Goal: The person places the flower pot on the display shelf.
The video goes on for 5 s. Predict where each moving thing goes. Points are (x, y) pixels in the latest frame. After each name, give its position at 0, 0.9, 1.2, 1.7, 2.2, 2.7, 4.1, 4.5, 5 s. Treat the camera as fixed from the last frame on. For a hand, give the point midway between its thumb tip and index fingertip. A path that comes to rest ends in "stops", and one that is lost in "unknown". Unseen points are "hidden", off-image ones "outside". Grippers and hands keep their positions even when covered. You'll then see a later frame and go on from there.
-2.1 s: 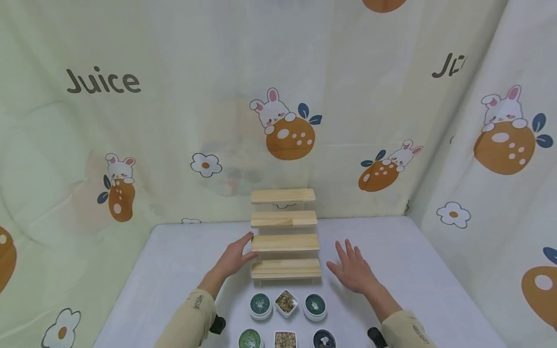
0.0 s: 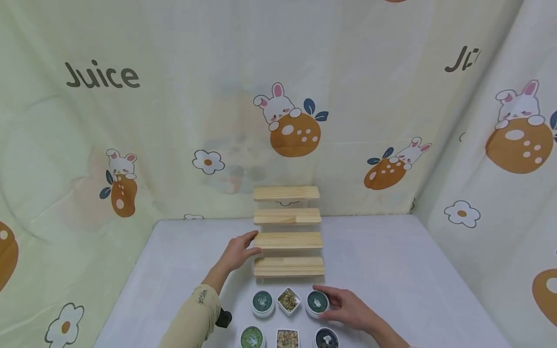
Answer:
round white pot with teal filling: (317, 304) (301, 255) (298, 241) (296, 222) (290, 209) (286, 197) (276, 187) stops
right hand: (324, 296) (309, 251) (306, 238) (305, 218) (297, 206) (294, 193) (290, 190) stops

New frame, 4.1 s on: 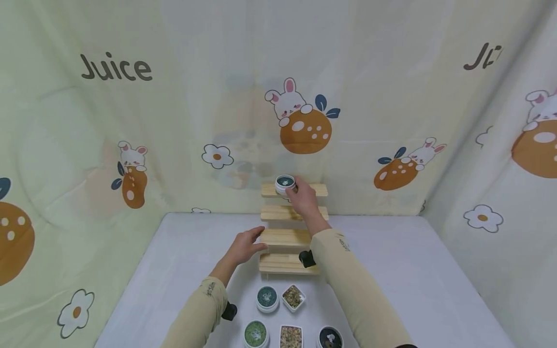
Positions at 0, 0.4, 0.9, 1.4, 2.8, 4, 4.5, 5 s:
right hand: (298, 187) (297, 186) (298, 188) (303, 198) (306, 262) (301, 287) stops

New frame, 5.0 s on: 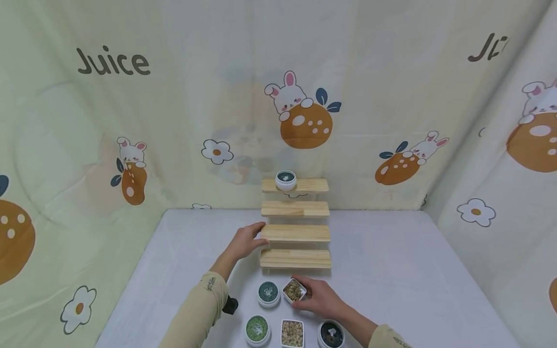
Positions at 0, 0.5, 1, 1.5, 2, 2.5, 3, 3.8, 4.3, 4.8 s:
square white pot with brown pebbles: (295, 291) (294, 284) (298, 269) (307, 240) (317, 215) (318, 196) (318, 186) (317, 182) stops
right hand: (300, 286) (300, 277) (305, 262) (314, 236) (324, 211) (326, 192) (324, 184) (321, 181) (319, 182) (322, 176)

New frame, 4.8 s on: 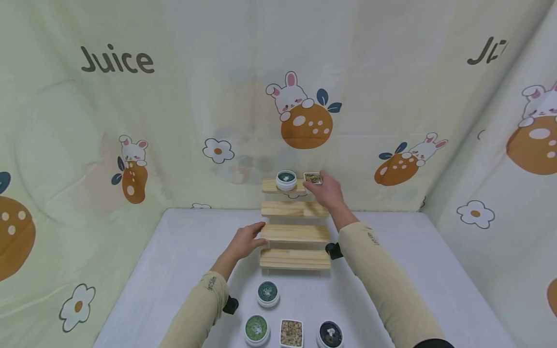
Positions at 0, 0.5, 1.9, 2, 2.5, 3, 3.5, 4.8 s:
round white pot with black filling: (331, 334) (331, 334) (331, 334) (331, 334) (331, 334) (331, 334) (330, 333) (318, 268)
right hand: (322, 176) (321, 176) (327, 261) (326, 272) (327, 308) (329, 318) (332, 321) (321, 259)

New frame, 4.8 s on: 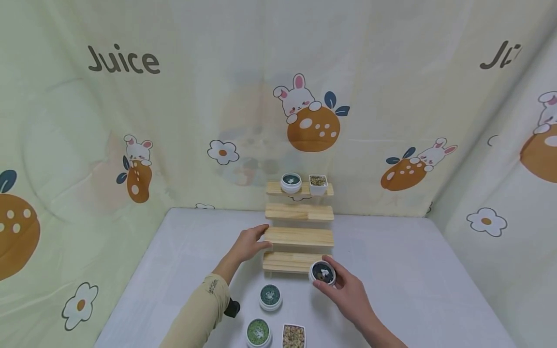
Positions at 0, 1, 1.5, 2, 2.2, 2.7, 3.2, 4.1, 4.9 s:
round white pot with black filling: (322, 274) (309, 229) (305, 218) (299, 213) (297, 211) (294, 211) stops
right hand: (325, 264) (315, 222) (312, 212) (303, 208) (301, 207) (299, 207) (301, 203) (298, 202) (309, 215)

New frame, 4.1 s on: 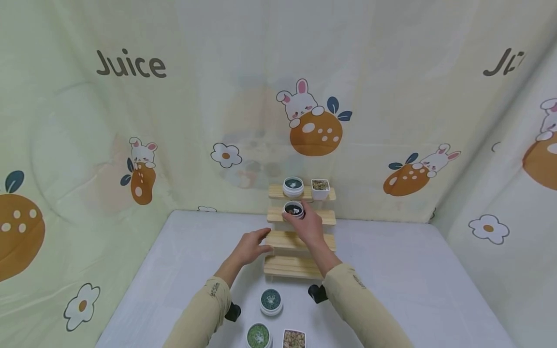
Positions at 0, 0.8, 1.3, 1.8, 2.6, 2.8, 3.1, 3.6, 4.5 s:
square white pot with tan pebbles: (294, 340) (294, 340) (294, 340) (294, 340) (294, 340) (294, 340) (294, 340) (295, 342) (302, 308)
right hand: (300, 205) (310, 218) (311, 236) (309, 268) (304, 321) (305, 327) (305, 333) (304, 332) (310, 299)

